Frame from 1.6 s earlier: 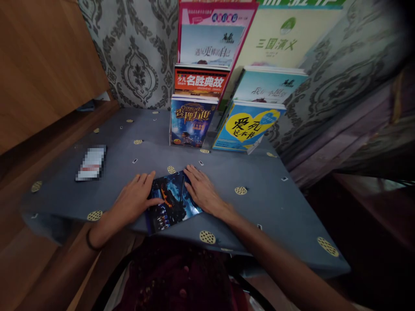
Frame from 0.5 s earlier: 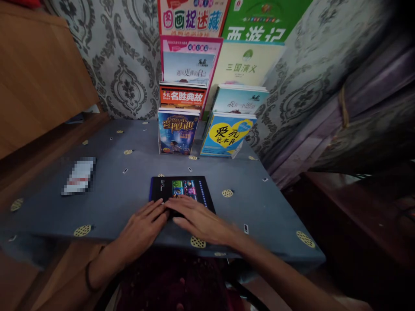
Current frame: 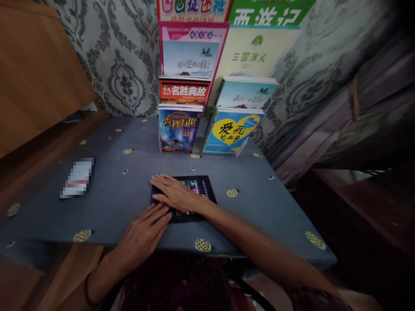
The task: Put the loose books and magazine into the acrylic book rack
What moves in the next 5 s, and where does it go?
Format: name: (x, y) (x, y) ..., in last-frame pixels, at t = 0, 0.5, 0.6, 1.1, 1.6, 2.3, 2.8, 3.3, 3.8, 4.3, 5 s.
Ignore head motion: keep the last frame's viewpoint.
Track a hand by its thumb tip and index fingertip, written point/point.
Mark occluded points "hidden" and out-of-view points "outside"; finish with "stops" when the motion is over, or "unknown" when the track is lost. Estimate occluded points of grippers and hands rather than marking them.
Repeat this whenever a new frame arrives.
dark blue military sports book: (183, 198) (182, 198) (182, 199) (185, 199) (184, 200) (182, 198) (199, 185) (182, 187) (183, 192) stops
left hand: (165, 224)/(173, 215) (167, 225)/(174, 215) (166, 226)/(174, 215) (170, 223)/(172, 213) (192, 239)/(196, 213) (170, 223)/(193, 205) (168, 192)/(180, 188) unknown
right hand: (152, 196)/(148, 181) (194, 195)/(189, 178) (193, 206)/(189, 184) (187, 257)/(176, 227) (207, 233)/(195, 211) (206, 228)/(197, 212) (210, 190)/(207, 180) (197, 171)/(197, 176) (194, 173)/(186, 165) (216, 237)/(197, 222) (189, 173)/(182, 165)

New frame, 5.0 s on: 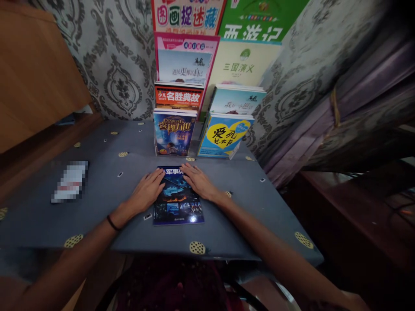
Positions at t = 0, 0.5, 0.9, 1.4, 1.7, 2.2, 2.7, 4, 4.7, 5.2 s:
left hand: (163, 183)/(167, 173) (160, 203)/(164, 189) (164, 195)/(165, 182) (162, 196)/(159, 175) (163, 195)/(161, 179) (163, 195)/(160, 180) (150, 172)/(156, 170) (164, 185)/(164, 176) (174, 170)/(177, 168) (180, 171)/(185, 170)
right hand: (184, 176)/(177, 168) (188, 180)/(184, 172) (189, 192)/(185, 182) (163, 182)/(154, 173) (178, 173)/(177, 164) (182, 180)/(183, 169) (162, 193)/(155, 186) (166, 172)/(164, 164) (192, 174)/(190, 165) (199, 192)/(192, 183)

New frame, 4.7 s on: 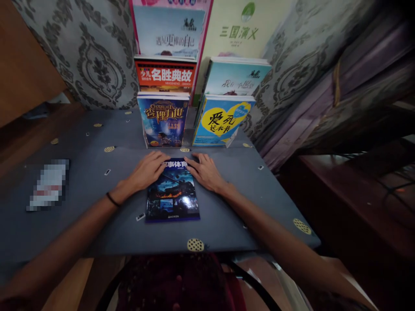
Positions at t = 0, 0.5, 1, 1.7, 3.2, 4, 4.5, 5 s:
dark blue military sports book: (172, 188) (171, 190) (170, 192) (168, 190) (169, 191) (169, 191) (180, 157) (175, 192)
left hand: (167, 165)/(171, 162) (173, 165)/(180, 164) (171, 164)/(180, 163) (166, 152)/(174, 160) (168, 155)/(175, 159) (156, 171)/(152, 159) (163, 179)/(181, 161) (178, 237)/(184, 215)
right hand: (187, 168)/(184, 158) (195, 187)/(187, 178) (204, 228)/(190, 225) (152, 218)/(143, 207) (189, 228)/(181, 201) (191, 226)/(185, 205) (191, 250)/(174, 231) (133, 239)/(130, 204)

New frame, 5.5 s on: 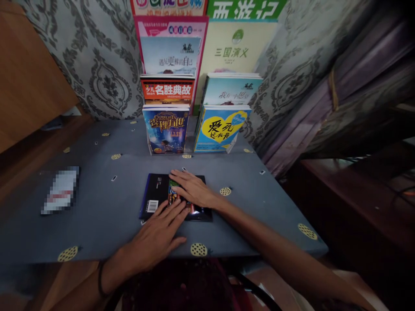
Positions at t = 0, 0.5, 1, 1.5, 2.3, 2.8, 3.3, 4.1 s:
dark blue military sports book: (176, 197) (177, 202) (195, 181) (188, 176) (204, 146) (227, 119) (229, 118) (220, 132)
left hand: (186, 237)/(191, 209) (184, 230)/(189, 207) (155, 169)/(164, 174) (166, 174)/(161, 176) (184, 149)/(180, 148) (205, 124)/(201, 120) (207, 123)/(203, 121) (204, 134)/(200, 131)
right hand: (171, 189)/(167, 178) (197, 201)/(194, 189) (216, 201)/(205, 189) (211, 189)/(210, 194) (221, 150)/(219, 152) (246, 121)/(242, 122) (250, 117)/(243, 115) (236, 133)/(235, 136)

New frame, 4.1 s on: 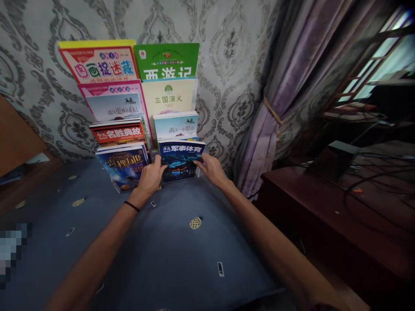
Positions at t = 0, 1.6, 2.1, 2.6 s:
left hand: (165, 165)/(161, 162) (166, 162)/(159, 149) stops
right hand: (194, 160)/(195, 162) (196, 150)/(197, 140) (196, 152)/(193, 143) unknown

